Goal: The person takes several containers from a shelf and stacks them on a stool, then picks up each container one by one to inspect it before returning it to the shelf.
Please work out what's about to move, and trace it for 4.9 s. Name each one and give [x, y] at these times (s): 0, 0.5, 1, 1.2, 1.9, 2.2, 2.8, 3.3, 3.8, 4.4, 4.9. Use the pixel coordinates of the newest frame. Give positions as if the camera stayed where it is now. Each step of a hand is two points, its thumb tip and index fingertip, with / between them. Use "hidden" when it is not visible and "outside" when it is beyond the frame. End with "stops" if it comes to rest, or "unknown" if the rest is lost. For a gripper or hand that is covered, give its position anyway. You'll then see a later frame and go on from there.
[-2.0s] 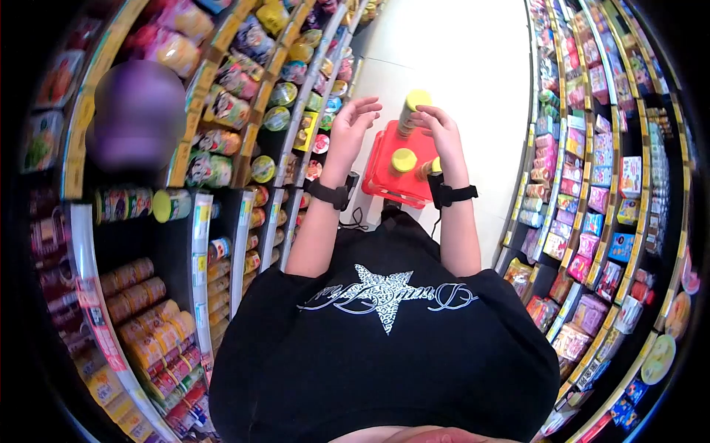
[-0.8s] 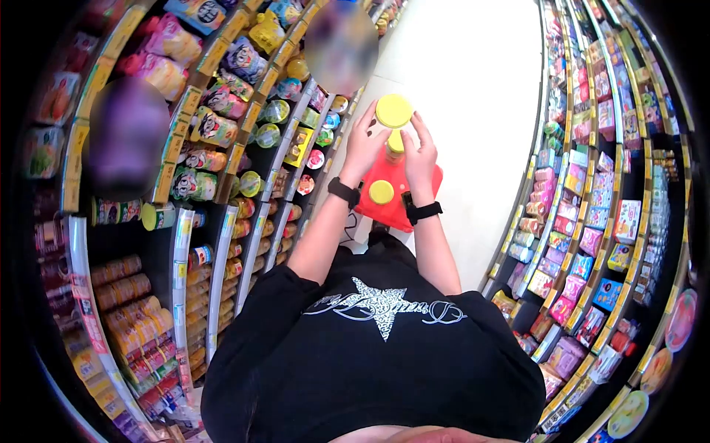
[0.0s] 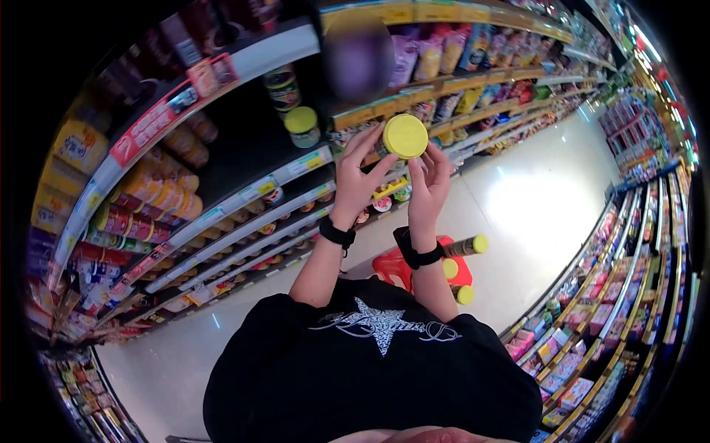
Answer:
green jar with yellow lid: [404, 137] [291, 112] [295, 102] [295, 103] [300, 112] stops
green jar with yellow lid: [447, 268] [447, 268] [447, 268] [447, 268] [447, 268] [446, 268] [444, 269] [447, 266] [484, 194] [371, 120] [287, 91]
left hand: [395, 158]/[381, 125] [283, 130]/[270, 111] [285, 116]/[275, 101] [285, 118]/[275, 101] [410, 154]/[414, 146] [454, 199]/[459, 193] [440, 263]/[439, 260] [438, 263]/[447, 252] [458, 196]/[480, 174] [363, 145]/[353, 98] [283, 103]/[262, 86]
right hand: [414, 161]/[427, 143] [300, 131]/[311, 107] [294, 123]/[311, 95] [296, 122]/[311, 96] [425, 164]/[424, 155] [468, 208]/[467, 203] [447, 276]/[451, 274] [447, 275]/[451, 268] [477, 211]/[492, 199] [378, 143]/[395, 117] [299, 101]/[307, 78]

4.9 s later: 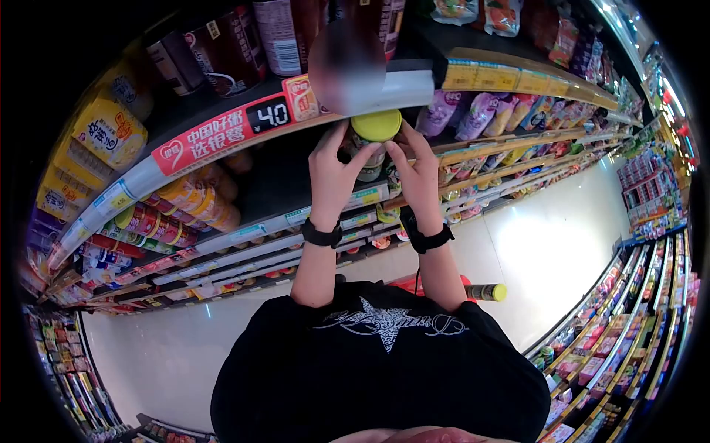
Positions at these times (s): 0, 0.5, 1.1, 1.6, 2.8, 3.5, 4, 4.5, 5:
green jar with yellow lid: hidden hidden hidden hidden [453, 310] [501, 228] [388, 177] [322, 159] [333, 167]
left hand: [373, 144]/[350, 116] [367, 130]/[352, 114] [368, 142]/[365, 127] [499, 224]/[504, 215] [443, 313]/[451, 302] [485, 241]/[491, 218] [383, 193]/[365, 172] [316, 179]/[301, 156] [331, 186]/[316, 161]
right hand: [389, 145]/[398, 120] [387, 125]/[395, 112] [409, 152]/[415, 133] [512, 232]/[512, 220] [455, 317]/[463, 313] [508, 248]/[518, 237] [399, 196]/[413, 178] [334, 183]/[342, 155] [345, 191]/[352, 168]

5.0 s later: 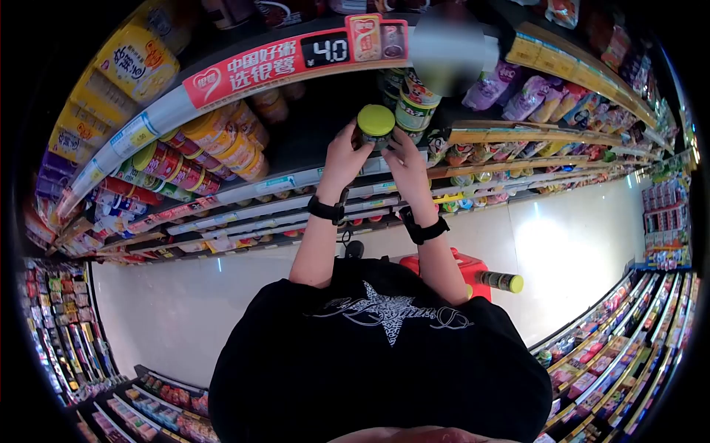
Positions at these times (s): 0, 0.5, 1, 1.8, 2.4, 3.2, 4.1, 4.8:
green jar with yellow lid: [486, 327] [486, 327] [486, 327] [486, 327] [502, 326] [567, 248] [373, 115] [377, 106]
left hand: [371, 144]/[358, 116] [488, 165]/[479, 133] [564, 269]/[576, 246] [499, 334]/[493, 316] [517, 329]/[511, 330] [551, 268]/[571, 224] [367, 138]/[359, 107] [354, 114]/[350, 96]
right hand: [385, 150]/[395, 128] [497, 187]/[496, 176] [562, 279]/[563, 271] [495, 335]/[495, 338] [500, 328]/[502, 328] [547, 271]/[585, 254] [375, 139]/[393, 114] [384, 139]/[397, 114]

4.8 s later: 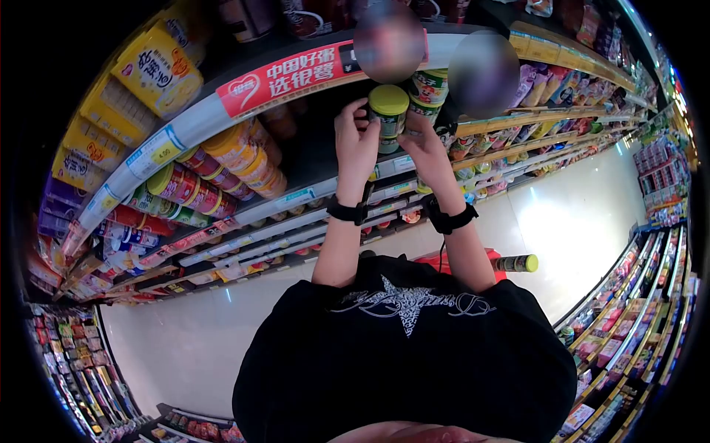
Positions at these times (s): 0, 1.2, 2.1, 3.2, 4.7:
green jar with yellow lid: [527, 264] hidden [525, 262] [559, 168] [391, 96]
left hand: [372, 118]/[365, 102] [576, 245]/[581, 238] [511, 263]/[521, 253] [552, 187]/[554, 153] [382, 96]/[369, 82]
right hand: [402, 139]/[409, 115] [571, 254]/[570, 246] [524, 272]/[533, 268] [563, 191]/[576, 174] [404, 114]/[413, 82]

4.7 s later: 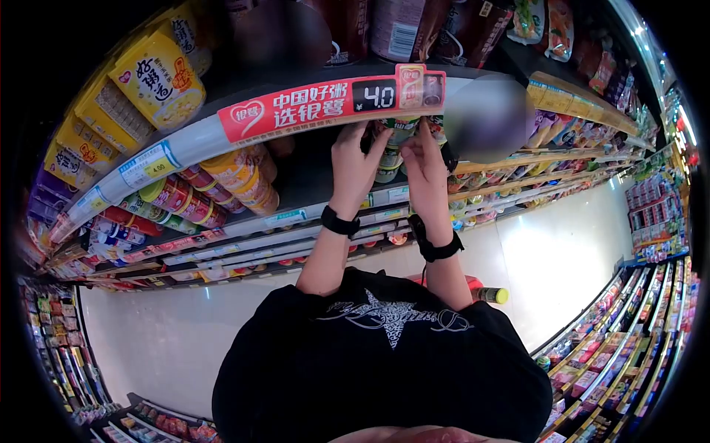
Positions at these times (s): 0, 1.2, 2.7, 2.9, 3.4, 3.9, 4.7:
green jar with yellow lid: [490, 332] [490, 332] [543, 304] [547, 272] [447, 202] [391, 173] [383, 160]
left hand: [388, 131]/[377, 114] [534, 274]/[540, 259] [532, 302]/[547, 290] [537, 283]/[547, 256] [442, 225]/[434, 190] [386, 194]/[376, 163] [381, 175]/[367, 145]
right hand: [407, 151]/[421, 119] [546, 292]/[546, 286] [532, 309]/[545, 307] [537, 281]/[553, 271] [450, 227]/[468, 191] [393, 191]/[410, 160] [394, 185]/[406, 160]

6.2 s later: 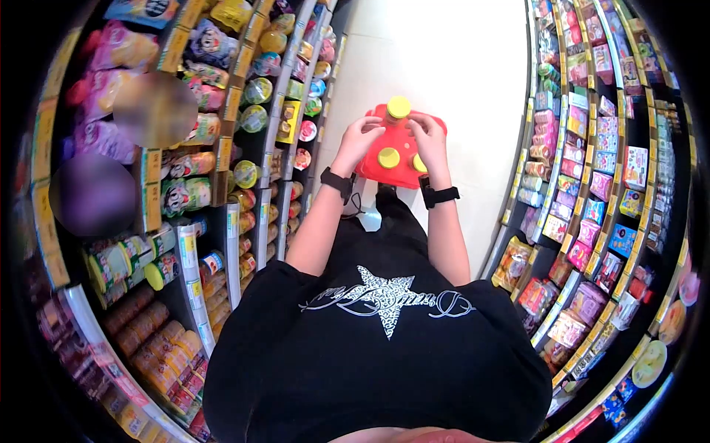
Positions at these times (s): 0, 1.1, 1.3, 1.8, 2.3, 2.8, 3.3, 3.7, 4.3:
green jar with yellow lid: [420, 163] [385, 121] [364, 94] [154, 172] [119, 309] [132, 306] [137, 288] stops
left hand: [382, 129]/[380, 121] [369, 133]/[371, 120] [341, 116]/[342, 96] [167, 222]/[125, 205] [137, 319]/[118, 323] [143, 318]/[131, 319] [147, 301]/[132, 303] [139, 322]/[128, 324] [149, 266]/[139, 254]
right hand: [412, 122]/[409, 117] [395, 131]/[399, 121] [378, 109]/[383, 90] [192, 188]/[172, 142] [136, 307]/[110, 294] [143, 306]/[125, 295] [149, 290]/[134, 281] [146, 285]/[132, 280] [188, 202]/[175, 186]

